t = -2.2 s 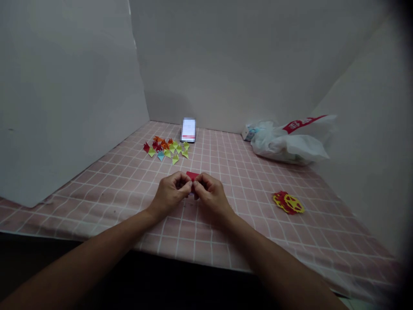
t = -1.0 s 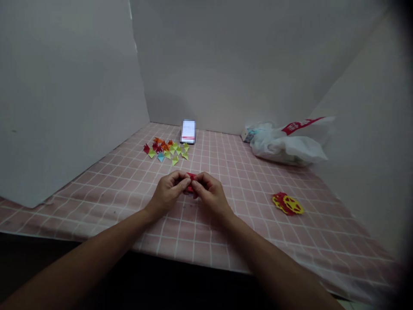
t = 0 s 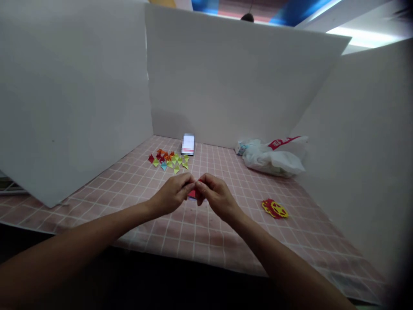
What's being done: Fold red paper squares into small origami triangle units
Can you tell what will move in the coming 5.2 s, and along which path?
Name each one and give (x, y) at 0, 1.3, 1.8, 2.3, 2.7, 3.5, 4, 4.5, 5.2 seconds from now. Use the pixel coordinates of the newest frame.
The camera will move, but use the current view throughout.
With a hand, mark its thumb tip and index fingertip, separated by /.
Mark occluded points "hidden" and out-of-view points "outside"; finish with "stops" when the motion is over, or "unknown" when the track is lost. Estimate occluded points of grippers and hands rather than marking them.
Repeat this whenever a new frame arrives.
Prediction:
red folded origami paper: (195, 184) (196, 175) (197, 176) (196, 178) stops
left hand: (197, 185)/(193, 193) (196, 175)/(193, 173) (195, 176)/(193, 175) (195, 178)/(194, 177) (194, 179)/(194, 175) (195, 179)/(191, 174) (194, 180)/(193, 175) (191, 180)/(193, 177) (193, 181)/(196, 179)
right hand: (195, 182)/(199, 192) (198, 173)/(196, 178) (197, 174)/(197, 179) (197, 178)/(196, 181) (197, 179)/(196, 182) (198, 178)/(196, 180) (197, 178)/(196, 180) (200, 180)/(197, 181) (199, 181)/(198, 183)

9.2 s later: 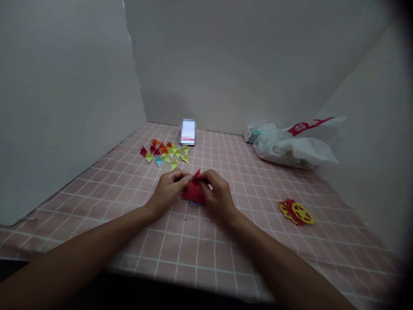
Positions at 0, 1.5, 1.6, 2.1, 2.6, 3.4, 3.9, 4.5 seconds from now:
left hand: (194, 176)/(194, 182) (197, 181)/(193, 181) (196, 180)/(192, 180) (195, 178)/(190, 182) (192, 174)/(189, 180) (191, 173)/(189, 180) (190, 174)/(187, 177) (190, 174)/(190, 174)

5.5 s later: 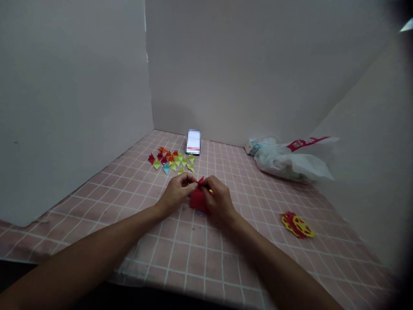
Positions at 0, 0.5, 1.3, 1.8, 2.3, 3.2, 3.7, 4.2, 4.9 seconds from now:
red folded origami paper: (201, 183) (200, 183) (201, 184) (201, 184) (201, 182) (196, 173) (194, 168) (190, 173) (191, 171)
left hand: (199, 185)/(196, 185) (198, 182)/(195, 188) (199, 184)/(196, 188) (201, 183)/(195, 189) (193, 174)/(189, 181) (188, 170)/(185, 176) (188, 170)/(185, 169) (187, 170)/(185, 172) (190, 171)/(188, 174)

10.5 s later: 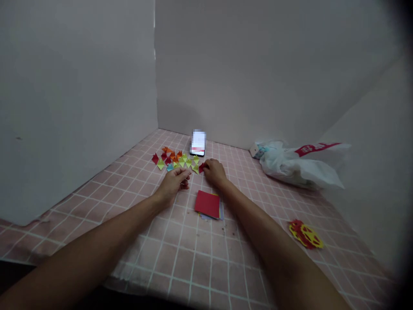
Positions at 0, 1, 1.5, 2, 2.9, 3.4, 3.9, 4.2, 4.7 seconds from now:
red folded origami paper: (202, 168) (195, 183) (194, 183) (197, 182) (203, 183) (202, 184) (199, 188) stops
left hand: (194, 170)/(188, 176) (201, 177)/(197, 178) (201, 176)/(197, 179) (202, 177)/(197, 180) (205, 182)/(201, 181) stops
right hand: (206, 168)/(203, 168) (200, 181)/(199, 184) (201, 182)/(201, 186) (200, 184)/(200, 185) (204, 184)/(205, 189) stops

